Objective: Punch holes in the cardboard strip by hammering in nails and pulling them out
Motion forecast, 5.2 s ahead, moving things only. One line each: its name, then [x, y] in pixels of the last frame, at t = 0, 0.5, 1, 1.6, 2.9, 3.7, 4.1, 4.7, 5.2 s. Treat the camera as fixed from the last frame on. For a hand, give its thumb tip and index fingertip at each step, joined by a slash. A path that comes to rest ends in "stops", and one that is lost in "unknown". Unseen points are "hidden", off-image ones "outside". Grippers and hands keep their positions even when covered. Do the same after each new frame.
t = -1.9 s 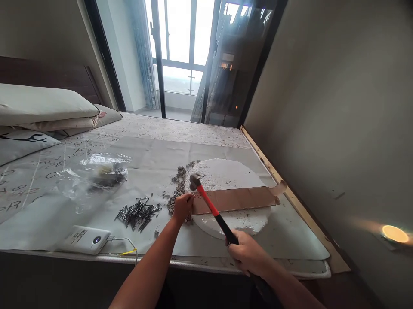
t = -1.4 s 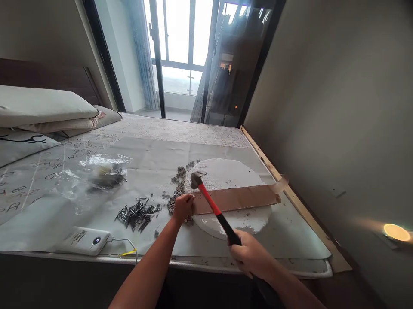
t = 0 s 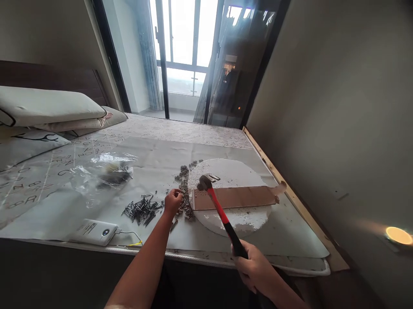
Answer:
claw hammer with red and black handle: [223, 216] [248, 247] [246, 255] [257, 244] [229, 206] [229, 208] [229, 208] [226, 205] [219, 211]
left hand: [181, 196]/[182, 194] [173, 228]/[174, 227] [174, 228]/[174, 225] [173, 225]/[174, 224] [200, 189]/[199, 194] [200, 191]/[199, 196] stops
right hand: [232, 260]/[234, 257] outside/[258, 303] outside outside/[271, 308] [235, 242]/[237, 238] [236, 246]/[238, 243] [237, 247]/[239, 245] [236, 243]/[233, 238] [234, 244]/[232, 239]

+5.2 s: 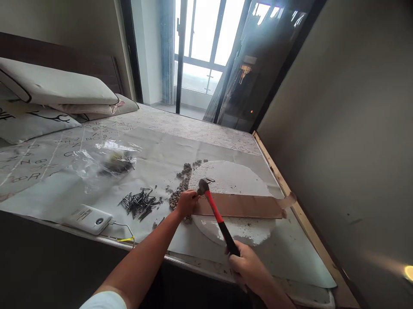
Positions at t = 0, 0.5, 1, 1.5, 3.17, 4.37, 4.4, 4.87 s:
claw hammer with red and black handle: [219, 219] [226, 213] [224, 213] [220, 216] [227, 226] [232, 223] stops
left hand: [201, 195]/[200, 200] [200, 195]/[200, 200] [200, 196]/[201, 198] [190, 194]/[192, 192] unknown
right hand: [232, 260]/[230, 254] [232, 258]/[231, 251] [232, 259]/[231, 253] [228, 261]/[226, 254] [233, 274]/[232, 265] [238, 269]/[238, 261] stops

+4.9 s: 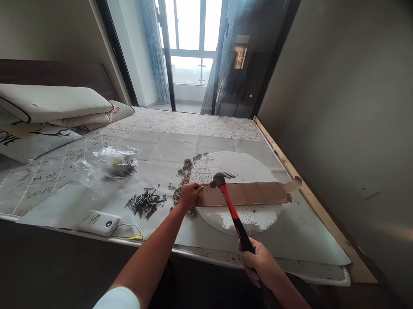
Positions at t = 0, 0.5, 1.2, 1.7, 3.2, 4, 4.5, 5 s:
claw hammer with red and black handle: [233, 213] [231, 213] [220, 208] [222, 200] [217, 214] [215, 217] [228, 216] [236, 220]
left hand: [204, 187]/[203, 190] [204, 187]/[203, 190] [202, 188]/[202, 192] [200, 188]/[200, 192] [197, 191]/[199, 191] [188, 200]/[193, 200] unknown
right hand: [240, 255]/[241, 250] [238, 256]/[240, 252] [233, 249]/[232, 244] [235, 246]/[231, 241] [228, 252]/[226, 248] [227, 256]/[226, 249] [234, 266]/[233, 258] [238, 266]/[239, 259]

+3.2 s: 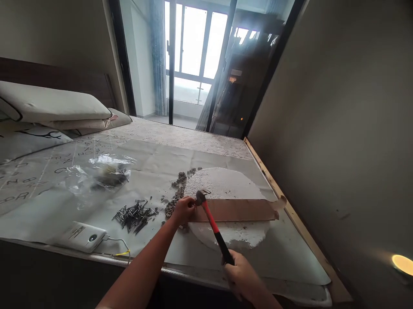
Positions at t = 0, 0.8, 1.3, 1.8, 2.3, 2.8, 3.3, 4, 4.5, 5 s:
claw hammer with red and black handle: [215, 228] [212, 232] [225, 230] [232, 235] [235, 233] [234, 231] [233, 232] [230, 231] [221, 221] [218, 226]
small metal nail: hidden hidden hidden hidden [187, 209] [200, 201] [201, 202] [202, 203] [201, 205] [200, 207]
left hand: [194, 205]/[196, 205] [184, 213]/[189, 214] unknown
right hand: [224, 267]/[223, 263] [223, 273]/[222, 265] [231, 281]/[230, 273] [234, 282]/[234, 275] [239, 282]/[239, 274] [239, 276]/[239, 273] [239, 278]/[240, 274] [234, 278]/[237, 275] [232, 264]/[230, 258] [230, 268]/[230, 263]

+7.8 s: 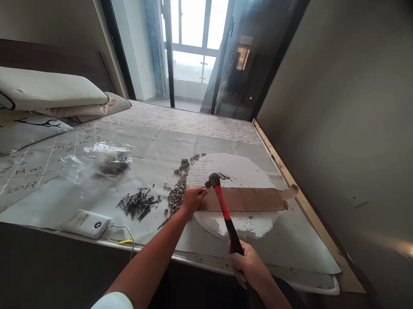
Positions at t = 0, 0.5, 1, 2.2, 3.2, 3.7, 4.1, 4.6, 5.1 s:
claw hammer with red and black handle: [226, 215] [230, 216] [229, 215] [222, 220] [228, 222] [231, 220] [232, 219] [233, 220] [237, 216]
small metal nail: hidden hidden hidden hidden hidden hidden hidden [194, 195] [209, 190]
left hand: [207, 191]/[209, 194] [207, 191]/[208, 194] [207, 193]/[208, 197] [197, 189]/[196, 185] unknown
right hand: [230, 258]/[231, 252] [235, 262]/[236, 258] [231, 263]/[231, 260] [231, 267]/[228, 259] [228, 266]/[229, 260] [232, 264]/[232, 256] [233, 264]/[233, 256] [236, 265]/[235, 257] [239, 258]/[239, 255]

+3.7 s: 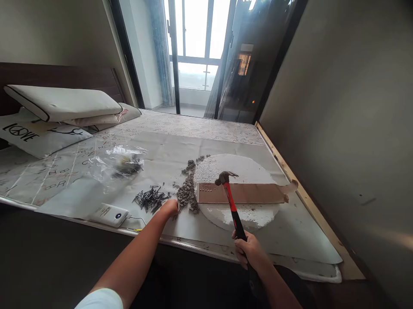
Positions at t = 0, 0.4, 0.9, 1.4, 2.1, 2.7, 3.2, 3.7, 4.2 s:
small metal nail: hidden hidden [200, 187] [214, 184] [214, 186] [213, 189] hidden hidden hidden

